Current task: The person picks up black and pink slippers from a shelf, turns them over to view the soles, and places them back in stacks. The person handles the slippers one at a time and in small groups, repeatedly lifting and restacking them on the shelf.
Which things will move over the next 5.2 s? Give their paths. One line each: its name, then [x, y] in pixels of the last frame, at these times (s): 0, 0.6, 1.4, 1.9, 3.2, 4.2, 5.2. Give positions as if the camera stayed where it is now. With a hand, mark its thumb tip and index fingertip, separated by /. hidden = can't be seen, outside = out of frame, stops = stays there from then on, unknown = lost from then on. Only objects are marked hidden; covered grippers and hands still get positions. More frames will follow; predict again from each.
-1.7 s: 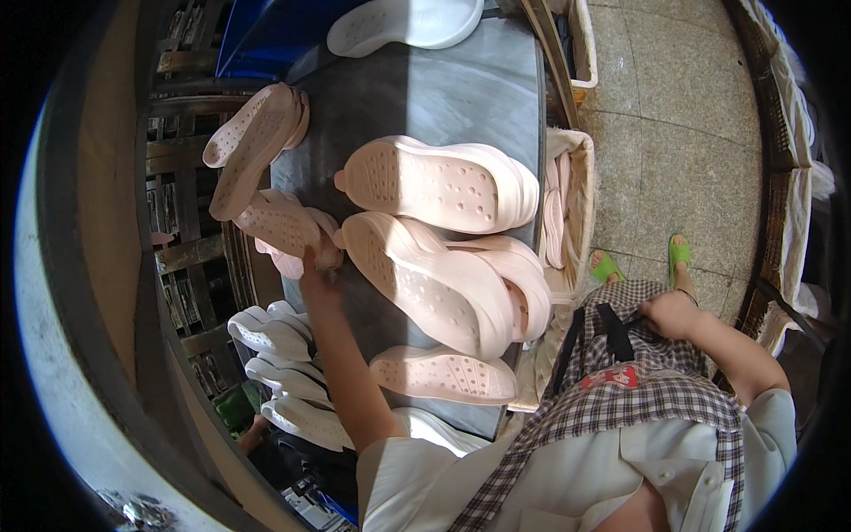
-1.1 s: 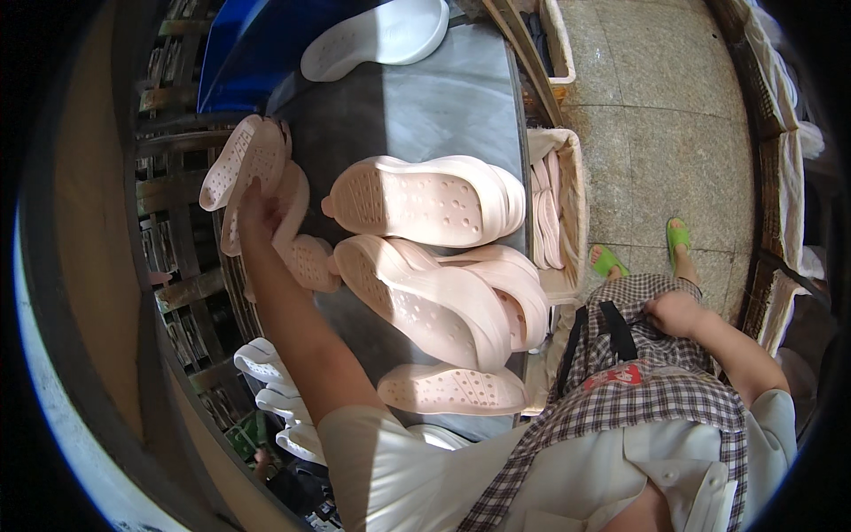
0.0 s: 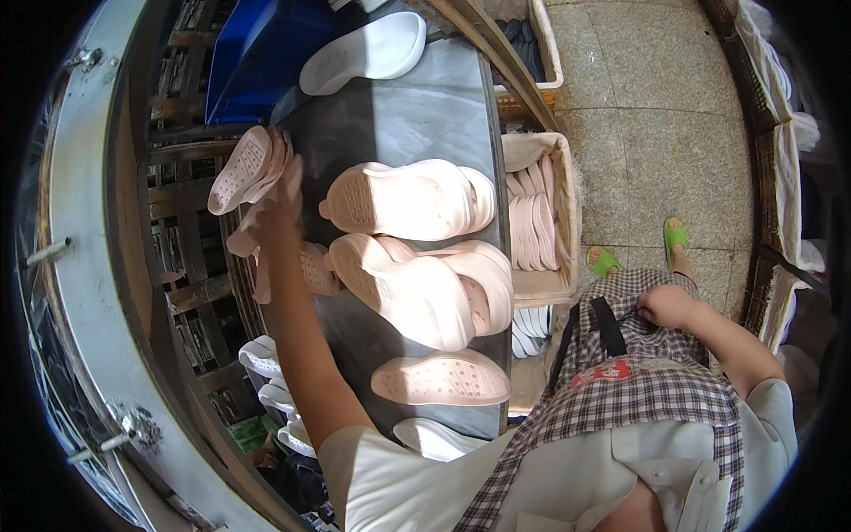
pair of pink slipper soles: [266, 213] [410, 433] [731, 294] [749, 190] [707, 175] [772, 216] [758, 235]
pink slipper sole: [308, 269] [308, 269] [308, 269] [308, 269] [254, 270] [720, 171] [706, 189]
pink slipper sole: [301, 264] [301, 264] [301, 264] [301, 264] [268, 280] [782, 207] [761, 218]
left hand: [294, 227]/[276, 183] [468, 463]/[444, 485] [680, 368]/[741, 328] [712, 254]/[701, 153] [286, 311]/[288, 288] [754, 152]/[748, 137] [740, 166]/[753, 167]
right hand: [645, 314]/[645, 310] [556, 335]/[519, 345] [764, 222]/[695, 239] [788, 160]/[717, 163] [744, 192]/[680, 153] [784, 171]/[739, 181] [768, 184]/[734, 209]

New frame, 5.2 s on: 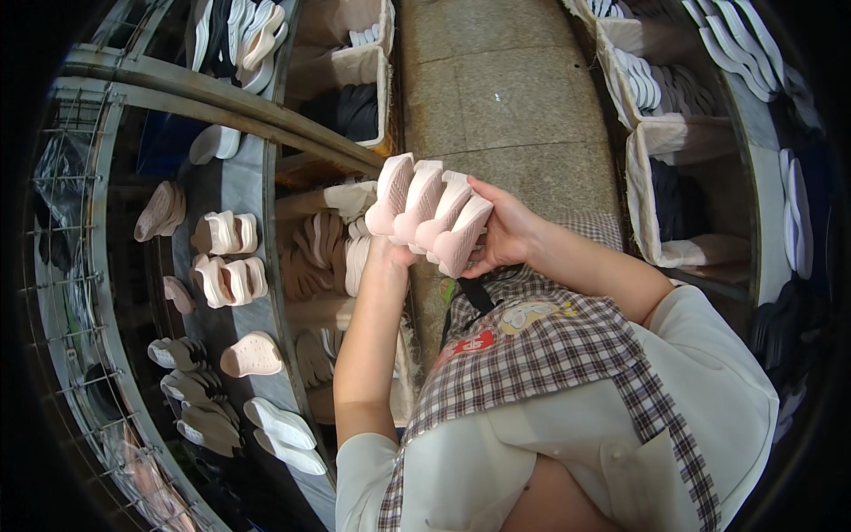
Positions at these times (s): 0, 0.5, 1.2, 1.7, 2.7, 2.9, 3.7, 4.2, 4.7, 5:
pair of pink slipper soles: [455, 223] [411, 179] [383, 165] [383, 161] [370, 166] [367, 170] [369, 162] [372, 158] [368, 174] [416, 191]
pink slipper sole: [391, 199] [338, 240] [317, 260] [325, 266] [325, 285] [332, 287] [334, 283] [337, 280] [304, 308] [324, 282]
pink slipper sole: [420, 206] [367, 209] [342, 221] [347, 225] [342, 238] [341, 242] [341, 236] [348, 233] [335, 270] [366, 248]
left hand: [401, 172]/[429, 169] [339, 205]/[368, 187] [317, 216]/[337, 192] [314, 226]/[332, 200] [307, 238]/[321, 208] [308, 240]/[321, 209] [312, 245]/[325, 211] [314, 244]/[331, 208] [351, 245]/[377, 210] [332, 262]/[348, 223]
right hand: [472, 177]/[445, 210] [435, 151]/[419, 162] [411, 230]/[408, 162] [418, 237]/[405, 164] [425, 243]/[408, 159] [426, 241]/[408, 151] [426, 235]/[413, 144] unknown

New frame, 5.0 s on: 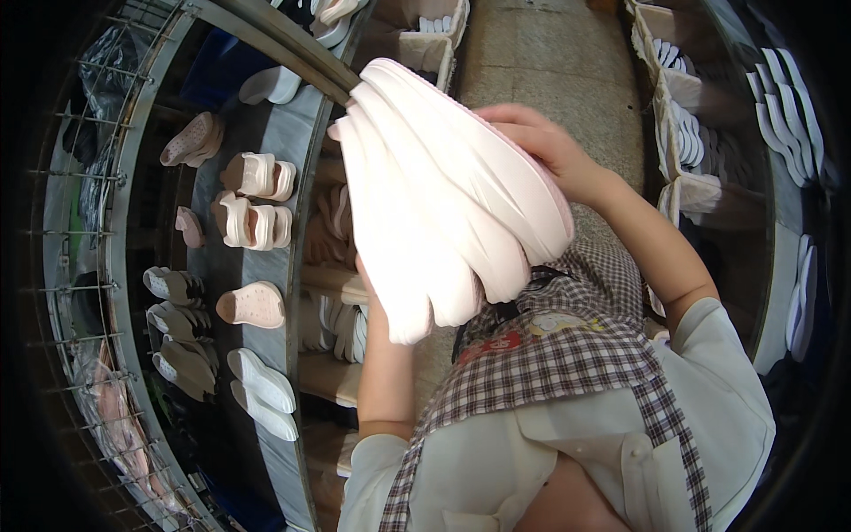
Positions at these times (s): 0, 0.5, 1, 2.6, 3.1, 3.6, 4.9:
pair of pink slipper soles: [481, 180] [460, 173] [493, 170] [464, 176] [453, 181] [411, 205] [464, 166]
pink slipper sole: [383, 239] [380, 237] [301, 260] [265, 288] [243, 316] [311, 291] [357, 253]
pink slipper sole: [425, 219] [412, 234] [341, 245] [276, 228] [261, 305] [247, 307] [247, 307]
left hand: [378, 227]/[400, 194] [367, 230]/[401, 198] [322, 247]/[362, 180] [272, 248]/[248, 223] [234, 325]/[233, 316] [293, 304]/[298, 272] [356, 267]/[385, 237]
right hand: [500, 165]/[475, 136] [517, 177]/[470, 144] [561, 168]/[506, 164] [526, 172]/[470, 177] [508, 177]/[461, 180] [460, 196]/[421, 190] [500, 156]/[457, 155]

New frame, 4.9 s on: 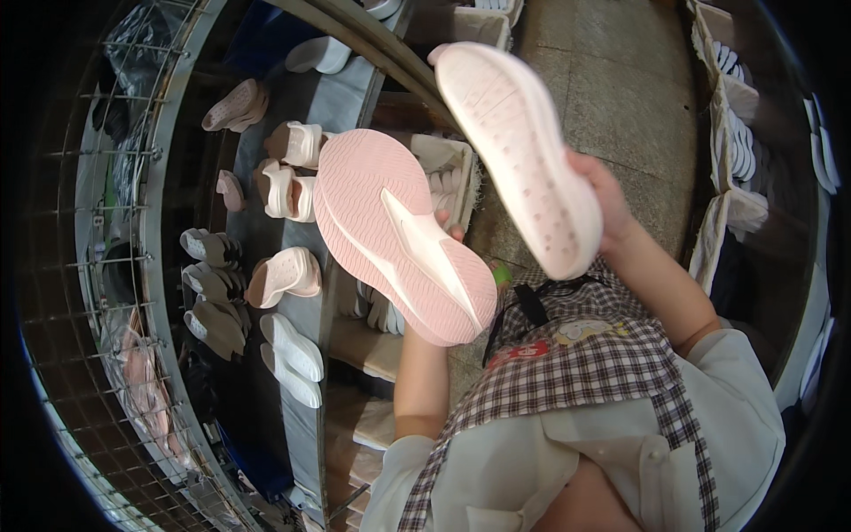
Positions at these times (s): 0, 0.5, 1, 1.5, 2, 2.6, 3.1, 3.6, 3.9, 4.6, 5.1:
pair of pink slipper soles: [521, 160] [510, 178] [506, 218] [522, 212] [512, 197] [548, 253] [531, 303] [398, 190] [424, 183] [431, 195] [431, 195]
pink slipper sole: [403, 237] [400, 237] [474, 213] [513, 200] [504, 184] [546, 253] [521, 282] [396, 181] [421, 173] [426, 167] hidden
stack of pink slipper soles: [295, 144] [295, 144] [295, 144] [301, 137] [387, 123] [531, 272] [517, 314] [380, 181] [398, 165] [405, 184] [405, 184]
left hand: [400, 251]/[433, 223] [389, 219]/[419, 217] [457, 194]/[442, 171] [346, 151]/[317, 114] [407, 191]/[349, 149] [477, 228]/[460, 150] [457, 304]/[467, 285] [386, 209]/[374, 199] [406, 204]/[396, 184] [455, 217]/[443, 201] [336, 293]/[307, 302]
right hand: [560, 155]/[515, 147] [555, 180]/[513, 182] [525, 192]/[497, 177] [556, 183]/[527, 176] [537, 164]/[517, 166] [546, 204]/[527, 218] [538, 217]/[537, 224] [594, 281]/[598, 286] [585, 287]/[587, 293] [544, 258]/[546, 258] [553, 305]/[552, 301]

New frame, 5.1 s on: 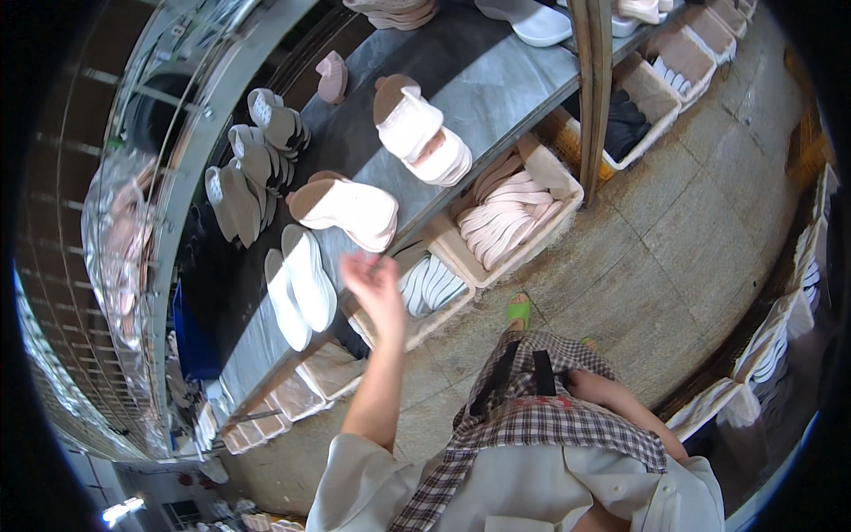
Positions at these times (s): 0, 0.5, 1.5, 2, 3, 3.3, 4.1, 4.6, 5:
pink slipper sole: [346, 207] [322, 209] [331, 283] [344, 277] [527, 276] [563, 265] [566, 281] [674, 243] [632, 107]
left hand: [399, 258]/[362, 246] [316, 231]/[315, 214] [352, 291]/[340, 302] [364, 283]/[351, 294] [471, 296]/[455, 317] [483, 294]/[466, 325] [484, 278]/[490, 310] [615, 255]/[624, 237] [528, 243]/[514, 193]
right hand: [570, 384]/[570, 378] [574, 365]/[571, 361] [591, 366]/[588, 357] [589, 371]/[586, 362] [583, 363]/[583, 354] [584, 364]/[585, 359] [587, 361]/[584, 355] [645, 323]/[648, 274] [641, 184]/[647, 145]

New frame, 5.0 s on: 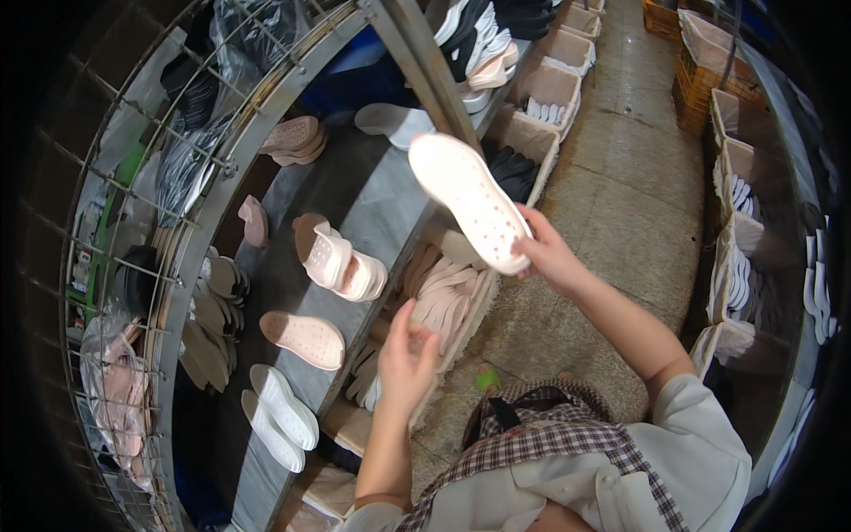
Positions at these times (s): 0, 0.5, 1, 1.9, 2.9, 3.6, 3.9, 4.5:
pink slipper sole: [469, 202] [396, 183] [404, 155] stops
stack of pink perforated soles: [294, 140] [294, 140] [294, 140] [283, 148] [339, 187] [345, 168] stops
small pink slipper sole: [253, 221] [253, 221] [253, 221] [253, 221] [253, 221] [243, 213] [253, 192] [315, 157]
left hand: [435, 337]/[410, 302] [281, 307]/[264, 287] [268, 192]/[255, 184] [293, 178]/[286, 168] [258, 245]/[245, 243] [238, 231]/[235, 222] [257, 214]/[258, 198] [309, 170]/[315, 171]
right hand: [514, 248]/[513, 210] [448, 190]/[449, 185] [502, 259]/[501, 259] [496, 320]/[496, 319] [356, 169]/[370, 146] [389, 174]/[392, 155] [382, 180]/[391, 176] [359, 180]/[370, 171]

